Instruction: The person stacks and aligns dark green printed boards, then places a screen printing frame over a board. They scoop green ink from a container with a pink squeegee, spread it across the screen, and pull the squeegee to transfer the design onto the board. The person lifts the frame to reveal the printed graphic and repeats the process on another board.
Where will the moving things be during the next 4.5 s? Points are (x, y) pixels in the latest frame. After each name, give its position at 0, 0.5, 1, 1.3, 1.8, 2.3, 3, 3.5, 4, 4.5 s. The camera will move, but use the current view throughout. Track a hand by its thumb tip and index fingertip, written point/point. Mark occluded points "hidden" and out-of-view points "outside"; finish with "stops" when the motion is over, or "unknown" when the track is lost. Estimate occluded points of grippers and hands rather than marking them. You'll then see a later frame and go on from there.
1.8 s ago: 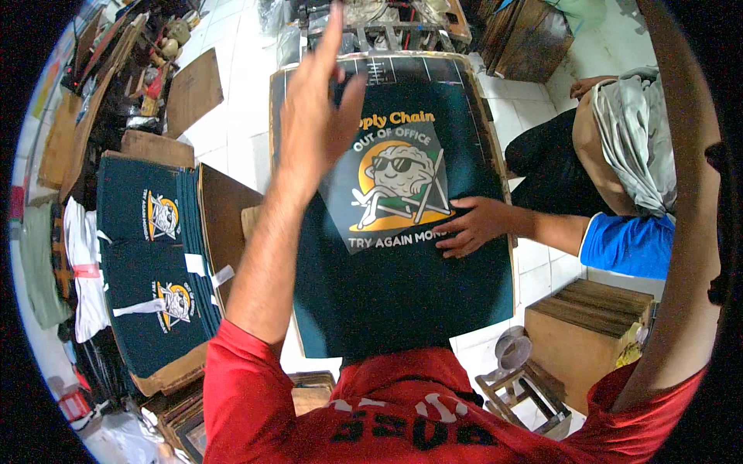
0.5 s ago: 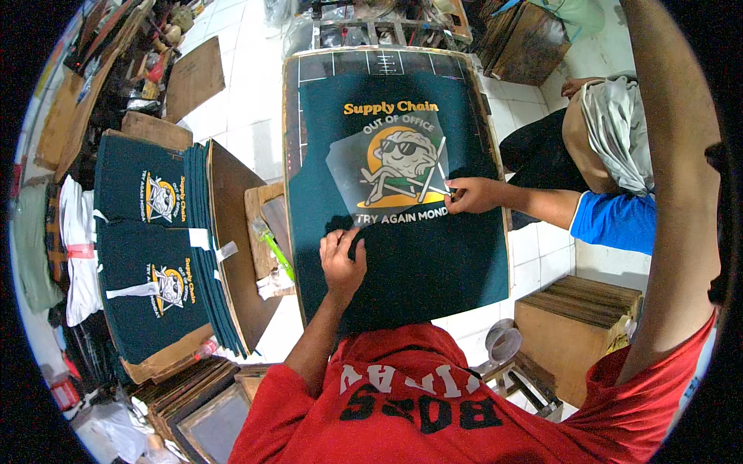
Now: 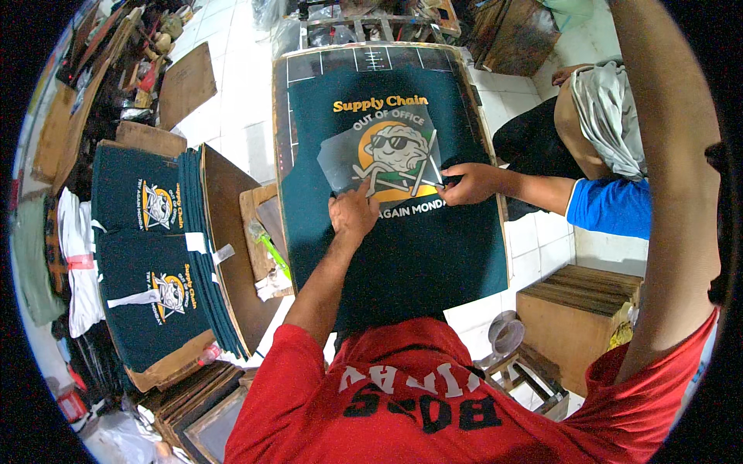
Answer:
metal screen printing frame: hidden outside outside outside (340, 1) (371, 125) (371, 123) (369, 128) (376, 121) (370, 125)
wooden squeegee: hidden hidden hidden hidden hidden (420, 195) (412, 186) (416, 189) (399, 149) (395, 151)
left hand: (372, 200)/(366, 183) (334, 246)/(326, 236) (334, 288)/(321, 280) (335, 312)/(323, 306) (290, 228)/(282, 214) (300, 215)/(323, 216) (336, 233)/(302, 207) stops
right hand: (467, 164)/(441, 161) outside unknown

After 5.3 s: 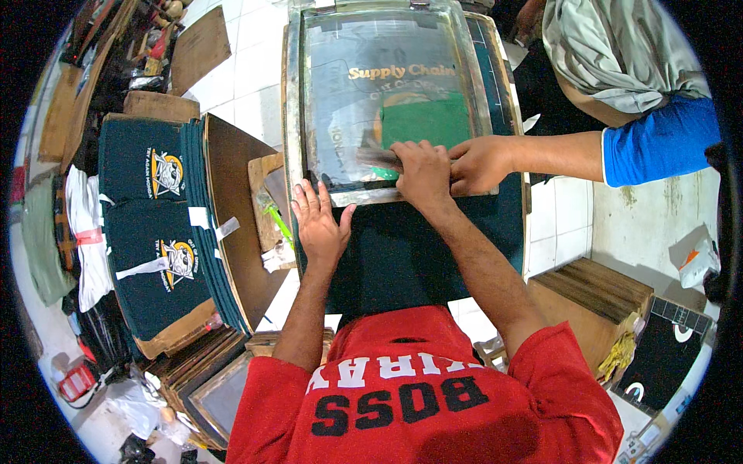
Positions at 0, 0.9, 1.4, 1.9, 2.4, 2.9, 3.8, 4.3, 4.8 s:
wooden squeegee: (406, 160) (417, 148) (415, 175) (417, 176) (417, 182) (416, 184) (420, 182) (423, 179) (436, 169)
left hand: (352, 205)/(319, 182) (351, 206)/(319, 182) (350, 206)/(318, 182) (349, 207)/(318, 182) (335, 209)/(284, 182) (329, 209)/(289, 180) (326, 210)/(291, 181) (324, 209)/(281, 180) (319, 200)/(252, 168)
right hand: (406, 167)/(395, 150) (417, 152)/(410, 137) (415, 178)/(409, 166) (417, 180)/(412, 168) (419, 192)/(410, 176) (416, 196)/(411, 178) (417, 198)/(413, 177) (426, 192)/(420, 174) (412, 185)/(430, 153)

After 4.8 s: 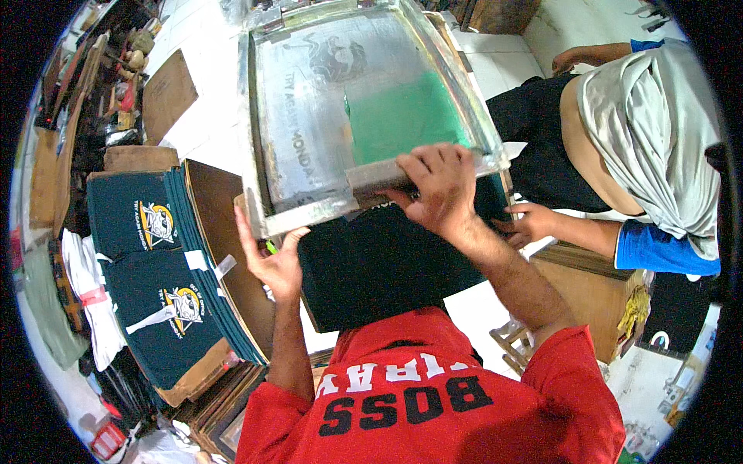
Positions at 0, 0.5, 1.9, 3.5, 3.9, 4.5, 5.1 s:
metal screen printing frame: (360, 107) (288, 49) outside hidden outside (354, 106) (353, 113)
wooden squeegee: (409, 173) hidden hidden hidden hidden (403, 182) (393, 156)
left hand: (304, 225)/(235, 206) (188, 155)/(113, 160) (322, 287)/(301, 282) (387, 54)/(366, 37) (380, 41)/(353, 27) (289, 216)/(314, 206) (337, 225)/(270, 205)
right hand: (389, 193)/(400, 159) outside unknown

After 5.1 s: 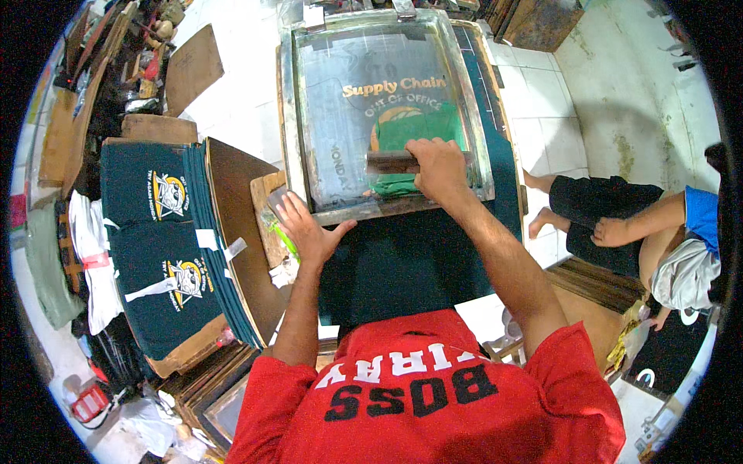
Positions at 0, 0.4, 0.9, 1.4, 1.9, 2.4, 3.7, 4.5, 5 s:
wooden squeegee: (417, 161) (416, 183) (417, 175) (428, 112) (427, 104) (417, 183) (418, 191) (423, 169) (422, 141)
right hand: (421, 167)/(412, 151) (418, 185)/(413, 175) (417, 179)/(411, 166) (428, 120)/(423, 109) (427, 100)/(421, 89) (418, 186)/(412, 171) (421, 193)/(415, 183) (430, 175)/(421, 161) (430, 143)/(426, 132)

